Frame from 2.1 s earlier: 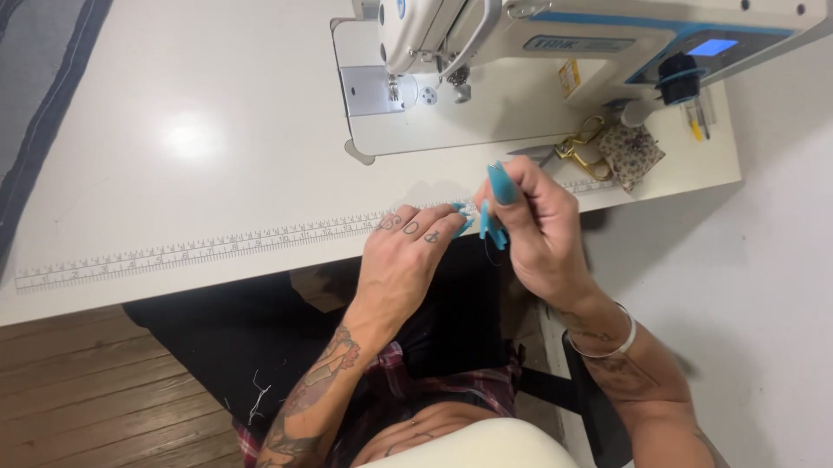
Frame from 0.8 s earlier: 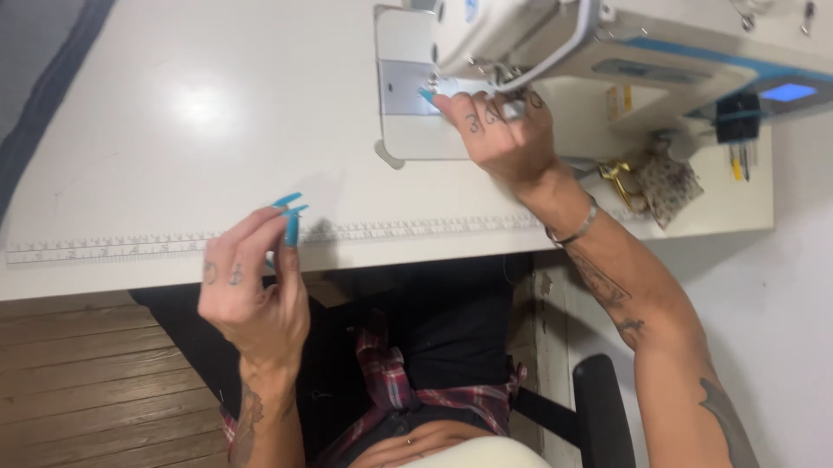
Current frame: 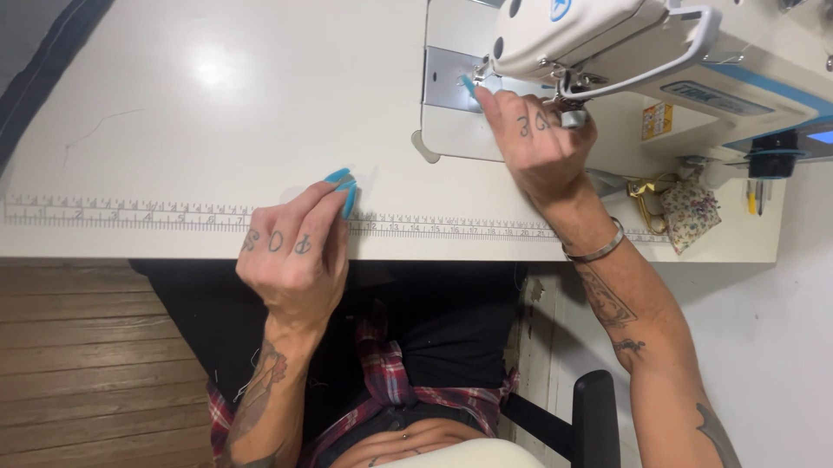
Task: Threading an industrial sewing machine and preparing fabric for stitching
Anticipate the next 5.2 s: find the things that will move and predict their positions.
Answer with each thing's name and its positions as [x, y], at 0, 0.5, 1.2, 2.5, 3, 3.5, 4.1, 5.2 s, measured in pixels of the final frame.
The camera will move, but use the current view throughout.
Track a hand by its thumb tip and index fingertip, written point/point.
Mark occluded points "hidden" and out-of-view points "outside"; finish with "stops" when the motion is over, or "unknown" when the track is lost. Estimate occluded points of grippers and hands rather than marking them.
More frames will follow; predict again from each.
left hand: [343, 193]/[348, 190] [342, 196]/[346, 191] [340, 196]/[340, 192] [329, 201]/[336, 195] [330, 204]/[337, 197] [360, 183]/[358, 167] [400, 70]/[389, 83] [491, 96]/[452, 67]
right hand: [483, 96]/[508, 106] [486, 96]/[509, 105] [486, 80]/[508, 104] [480, 93]/[503, 97] [479, 91]/[504, 98] [475, 81]/[500, 90] [472, 79]/[498, 83] [469, 88]/[499, 83]

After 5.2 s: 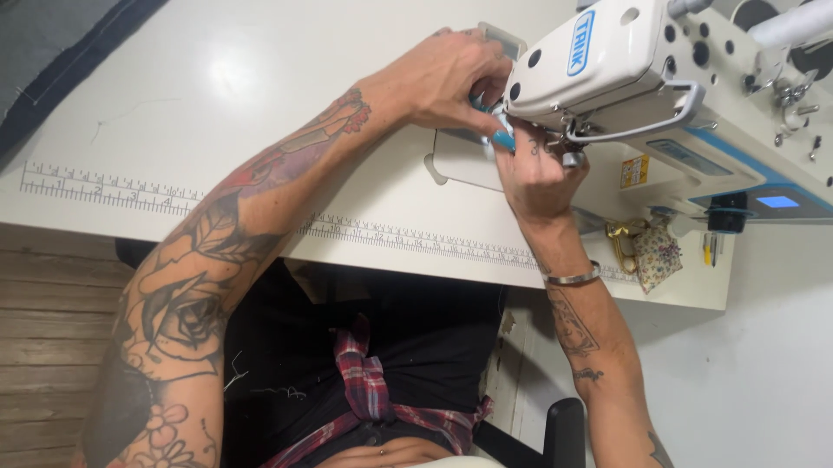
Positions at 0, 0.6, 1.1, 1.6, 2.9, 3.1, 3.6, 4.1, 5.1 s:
white sewing thread: [498, 114] [499, 109] [480, 93] [469, 112] [407, 323] [423, 363] [601, 356] [633, 354] hidden
left hand: [508, 134]/[476, 105] [504, 123]/[484, 116] [479, 87]/[445, 92] [418, 82]/[404, 109] [429, 349]/[407, 343] [383, 349]/[410, 259] [572, 327]/[560, 323] [620, 313]/[622, 325] [457, 213]/[429, 208]
right hand: [487, 125]/[513, 124] [482, 125]/[514, 117] [477, 137]/[517, 136] [511, 178]/[543, 169] [393, 348]/[421, 309] [452, 366]/[451, 346] [640, 343]/[628, 329] [701, 345]/[737, 332] [588, 244]/[557, 234]

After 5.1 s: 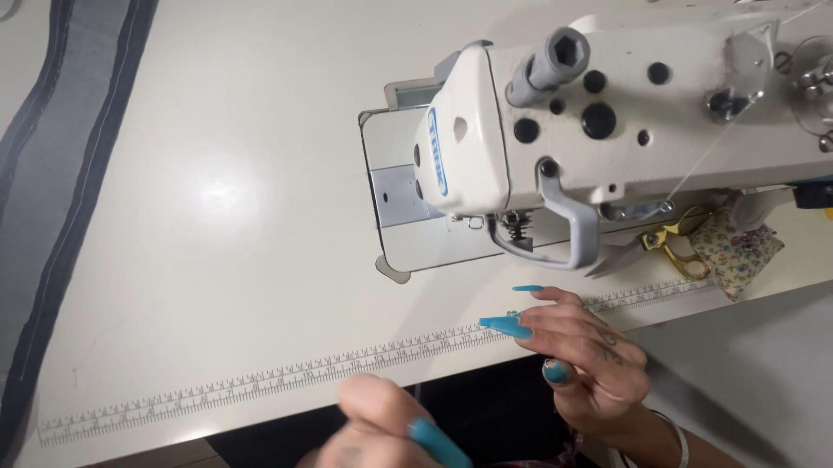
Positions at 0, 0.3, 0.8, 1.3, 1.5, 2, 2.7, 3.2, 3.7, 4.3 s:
white sewing thread: hidden hidden hidden [515, 248] [470, 234] [451, 202] [418, 200] [418, 202] [411, 191] [410, 187]
left hand: [349, 421]/[335, 400] [312, 460]/[319, 424] [360, 424]/[380, 427] [301, 206]/[313, 209] [374, 236]/[389, 229] [418, 367]/[434, 395] [377, 219]/[400, 199] [387, 198]/[390, 197] [400, 187]/[391, 178] [402, 191]/[405, 181]
right hand: [555, 367]/[525, 339] [594, 417]/[556, 373] [601, 431]/[544, 371] [520, 289]/[506, 237] [482, 271]/[470, 217] [468, 238]/[458, 194] [444, 239]/[433, 192] [453, 240]/[432, 193] [434, 245]/[416, 197] [415, 243]/[410, 198]

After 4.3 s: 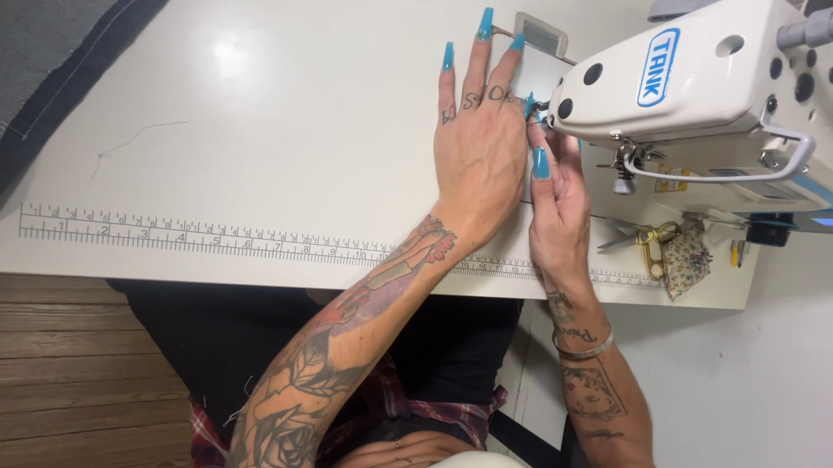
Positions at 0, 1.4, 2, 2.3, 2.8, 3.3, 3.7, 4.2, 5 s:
left hand: [521, 119]/[514, 113] [517, 113]/[520, 109] [514, 104]/[510, 95] [514, 103]/[509, 97] [521, 98]/[508, 100] [519, 101]/[509, 105] [517, 101]/[507, 106] [517, 110]/[514, 110] [527, 108]/[516, 123]
right hand: [541, 163]/[536, 126] [547, 143]/[541, 115] [559, 146]/[552, 109] [557, 144]/[553, 109] [562, 147]/[555, 110] [561, 148]/[554, 111] [560, 148]/[555, 111] [563, 148]/[558, 114] [563, 169]/[556, 125]

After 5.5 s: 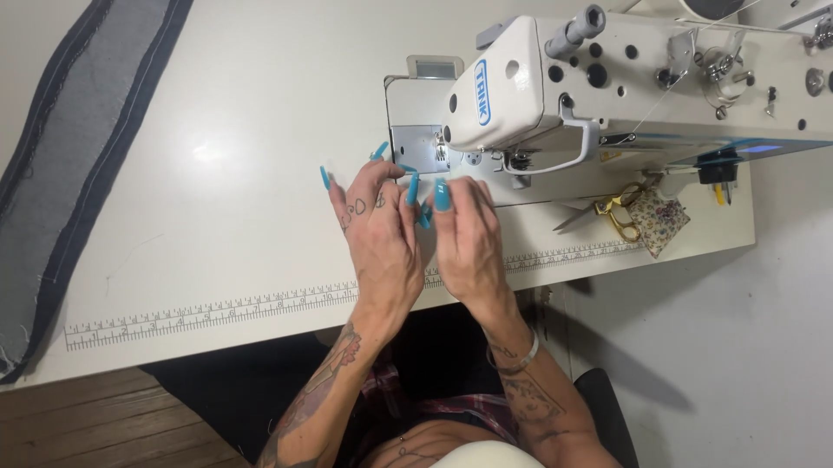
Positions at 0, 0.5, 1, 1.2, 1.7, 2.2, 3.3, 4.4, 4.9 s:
white sewing thread: [428, 179] [418, 175] [420, 167] [418, 166] [413, 166] [469, 156] [422, 129] stops
left hand: [412, 190]/[413, 212] [404, 187]/[411, 200] [397, 173]/[405, 181] [397, 173]/[405, 179] [396, 172]/[403, 181] [402, 124]/[402, 130] [406, 130]/[403, 120] stops
right hand: [443, 197]/[428, 199] [433, 192]/[426, 205] [440, 178]/[423, 196] [433, 178]/[419, 192] [430, 179]/[422, 192] [499, 177]/[506, 157] [450, 160]/[436, 133] [457, 161]/[448, 136] [457, 159]/[445, 134]

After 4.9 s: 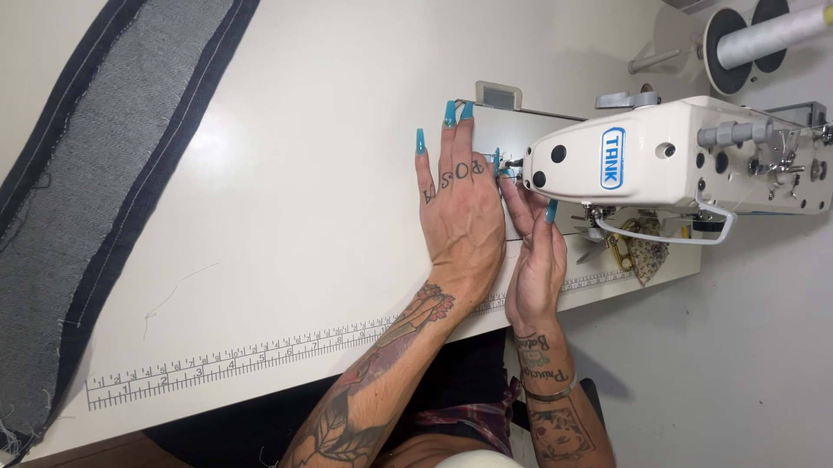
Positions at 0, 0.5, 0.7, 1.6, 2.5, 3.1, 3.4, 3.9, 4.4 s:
right hand: [548, 212]/[523, 179] [548, 211]/[521, 179] [547, 212]/[521, 180] [548, 213]/[521, 179] [550, 212]/[519, 178] [548, 211]/[520, 178] [549, 212]/[520, 178] [552, 214]/[527, 179] [567, 222]/[545, 184]

